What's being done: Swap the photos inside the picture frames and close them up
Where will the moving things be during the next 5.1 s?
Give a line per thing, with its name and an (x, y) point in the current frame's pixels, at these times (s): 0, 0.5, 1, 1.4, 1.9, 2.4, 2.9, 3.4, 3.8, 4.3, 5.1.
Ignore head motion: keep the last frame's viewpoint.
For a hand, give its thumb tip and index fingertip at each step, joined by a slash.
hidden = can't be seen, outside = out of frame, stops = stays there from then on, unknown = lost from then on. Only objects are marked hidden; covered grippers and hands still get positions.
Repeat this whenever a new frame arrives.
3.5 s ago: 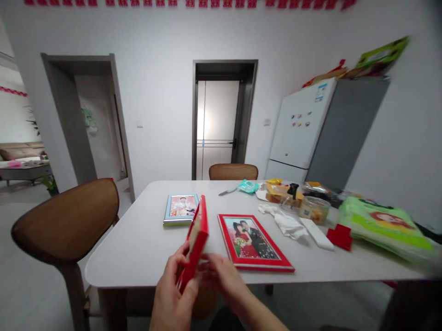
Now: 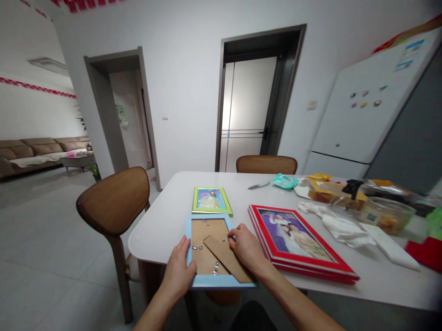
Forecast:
brown backing board with stand: (215, 247) (212, 248) (213, 247) (214, 245) (213, 249) (214, 248) (216, 242) (171, 237) (171, 243) (160, 245) (160, 245)
pink portrait photo with cream backing sheet: hidden hidden hidden hidden hidden hidden hidden (218, 246) (220, 246) (221, 237) (190, 246)
left hand: (191, 262)/(190, 239) (190, 262)/(189, 240) (191, 262)/(189, 240) (191, 261)/(189, 239) (193, 262)/(192, 240) (193, 263)/(192, 240) (201, 251)/(197, 241) (158, 234)/(155, 242) (156, 241)/(152, 238) (233, 266)/(228, 239) (172, 264)/(166, 250)
right hand: (231, 238)/(228, 238) (223, 245)/(218, 239) (213, 269)/(211, 265) (195, 244)/(195, 245) (209, 224)/(209, 226) (218, 235)/(216, 229) (222, 248)/(218, 238) (235, 239)/(234, 228) (242, 241)/(239, 226) (237, 231)/(240, 213) (241, 245)/(240, 237)

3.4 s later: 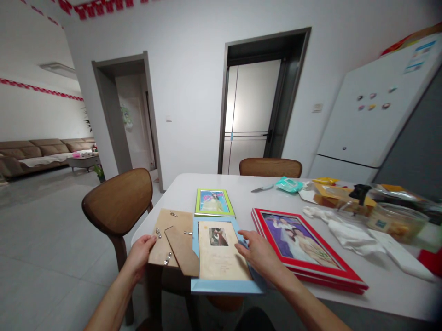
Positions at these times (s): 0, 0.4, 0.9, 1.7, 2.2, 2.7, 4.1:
brown backing board with stand: (175, 239) (174, 245) (164, 247) stops
pink portrait photo with cream backing sheet: (221, 249) (223, 249) (223, 241) (192, 249) (193, 248) (202, 233) (222, 253)
left hand: (161, 236)/(158, 244) (159, 243)/(155, 239) (236, 271)/(231, 242) (175, 266)/(169, 252) (200, 279)/(197, 249) (193, 238)/(193, 227) (224, 289)/(215, 262)
right hand: (238, 243)/(237, 232) (245, 245)/(243, 229) (241, 234)/(243, 217) (245, 249)/(243, 241) (215, 248)/(212, 230) (219, 234)/(220, 226) (234, 247)/(234, 246)

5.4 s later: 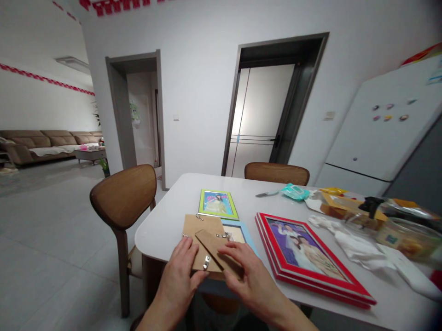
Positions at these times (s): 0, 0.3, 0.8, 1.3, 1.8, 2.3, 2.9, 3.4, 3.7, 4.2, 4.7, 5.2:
brown backing board with stand: (209, 244) (232, 250) (230, 251) (229, 252) (228, 251) (225, 252) (228, 252) (227, 247) (226, 249) (223, 252) (225, 254) (225, 257)
left hand: (200, 269)/(200, 246) (230, 283)/(226, 256) (224, 305)/(220, 265) (216, 301)/(214, 283) (216, 296)/(214, 281) (215, 299)/(214, 280) (213, 298)/(213, 282) (214, 300)/(212, 281) (214, 301)/(212, 283) (214, 301)/(213, 281) (214, 302)/(215, 279) (215, 305)/(215, 283)
right hand: (229, 271)/(218, 253) (253, 278)/(244, 263) (249, 280)/(238, 264) (244, 248)/(238, 247) (243, 246)/(238, 251) (240, 259)/(232, 254) (232, 295)/(222, 278) (210, 254)/(207, 257) (214, 247)/(207, 244) (215, 224)/(215, 226) (215, 225)/(218, 224) (215, 225)/(218, 229)

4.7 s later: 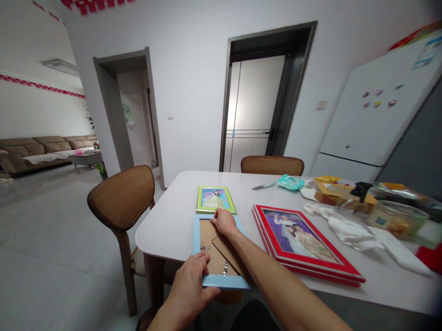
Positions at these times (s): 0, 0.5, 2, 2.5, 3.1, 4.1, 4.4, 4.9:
light blue picture frame: (221, 248) (221, 250) (227, 224) (295, 218) (302, 233) stops
brown backing board with stand: (220, 246) (221, 248) (224, 215) hidden hidden hidden hidden hidden
pink portrait photo with cream backing sheet: hidden hidden hidden (293, 214) (302, 231) stops
lime green picture frame: (215, 200) (215, 200) (215, 200) (215, 200) (215, 200) (217, 234) (217, 224) (202, 233)
blue portrait photo with cream backing sheet: (215, 199) (215, 199) (215, 199) (215, 199) (215, 199) (217, 233) (217, 222) hidden
left hand: (213, 293)/(213, 271) (214, 295)/(213, 275) (229, 254)/(228, 246) (278, 232)/(259, 213) (261, 242)/(250, 227) (234, 275)/(232, 251) (228, 250)/(224, 232) (191, 257)/(179, 238)
right hand: (212, 220)/(215, 219) (213, 221)/(216, 224) (252, 236)/(245, 233) (318, 224)/(307, 218) (320, 225)/(317, 217) (246, 257)/(234, 249) (254, 240)/(248, 227) (220, 252)/(214, 241)

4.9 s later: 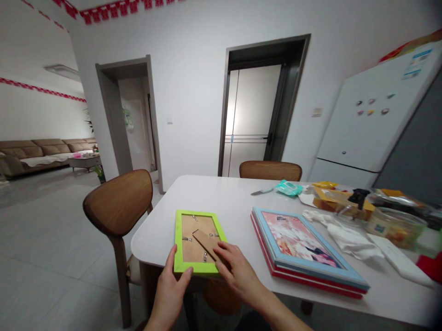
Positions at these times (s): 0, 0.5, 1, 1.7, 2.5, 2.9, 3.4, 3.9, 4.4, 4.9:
lime green picture frame: (200, 240) (210, 247) (211, 246) (210, 249) (212, 250) (214, 251) (215, 252) (216, 250) (217, 249) (221, 254)
brown backing board with stand: (200, 238) (210, 246) (209, 244) (209, 247) (211, 247) (212, 249) (213, 250) (214, 251) (213, 247) (213, 238)
left hand: (188, 266)/(177, 245) (193, 278)/(185, 256) (195, 262)/(189, 242) (195, 264)/(189, 244) (197, 267)/(190, 247) (197, 267)/(192, 249) (205, 275)/(196, 252) unknown
right hand: (218, 261)/(213, 249) (225, 270)/(218, 260) (212, 264)/(206, 265) (207, 266)/(207, 268) (199, 241)/(198, 241) (231, 243)/(227, 242) (214, 229)/(213, 232) (209, 227)/(208, 227) (216, 251)/(217, 241) (217, 241)/(214, 232)

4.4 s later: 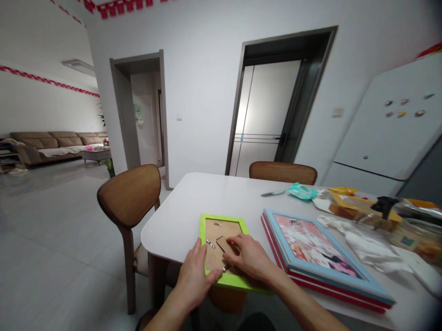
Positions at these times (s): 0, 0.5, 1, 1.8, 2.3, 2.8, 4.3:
lime green picture frame: (227, 248) (231, 254) (228, 250) (229, 245) (230, 248) (231, 251) (235, 252)
brown backing board with stand: (225, 246) (227, 236) (177, 237) stops
blue portrait photo with cream backing sheet: hidden hidden (228, 248) (230, 237) (196, 234) (201, 243) (239, 245)
left hand: (217, 274)/(206, 247) (212, 249)/(209, 240) (161, 236)/(163, 237) (245, 265)/(239, 237) (180, 240)/(175, 224) (176, 255)/(176, 239) (215, 252)/(212, 233)
right hand: (226, 250)/(225, 241) (228, 240)/(224, 231) (249, 249)/(250, 235) (246, 233)/(251, 217) (255, 248)/(254, 230) (254, 251)/(251, 235) (251, 240)/(243, 227)

